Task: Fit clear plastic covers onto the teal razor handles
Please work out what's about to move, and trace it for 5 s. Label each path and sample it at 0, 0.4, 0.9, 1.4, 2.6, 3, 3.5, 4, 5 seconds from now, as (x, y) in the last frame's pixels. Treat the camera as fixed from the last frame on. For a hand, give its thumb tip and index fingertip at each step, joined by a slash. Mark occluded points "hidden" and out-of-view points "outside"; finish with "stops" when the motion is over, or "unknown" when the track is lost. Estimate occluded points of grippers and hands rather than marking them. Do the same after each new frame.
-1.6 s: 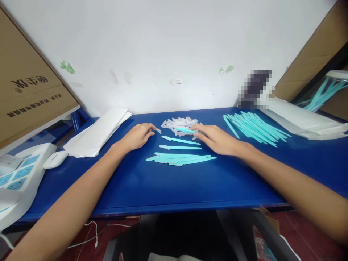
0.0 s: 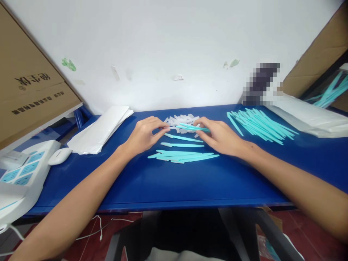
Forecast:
bunch of teal razor handles: (191, 128) (189, 128) (188, 132) (202, 127) (196, 126) (191, 130) (190, 132) (178, 139) (178, 139)
left hand: (169, 130)/(169, 129) (171, 127)/(170, 126) (178, 132)/(177, 131) (177, 138)/(180, 138) (166, 138)/(165, 140) (169, 136)/(166, 140) (176, 136)/(173, 137) (161, 131)/(161, 135) (159, 123)/(160, 131)
right hand: (197, 131)/(193, 127) (197, 130)/(194, 131) (194, 134)/(191, 134) (210, 125)/(208, 125) (204, 126)/(201, 126) (203, 130)/(200, 130) (198, 132)/(195, 132) (187, 141)/(187, 141) (194, 155)/(197, 157)

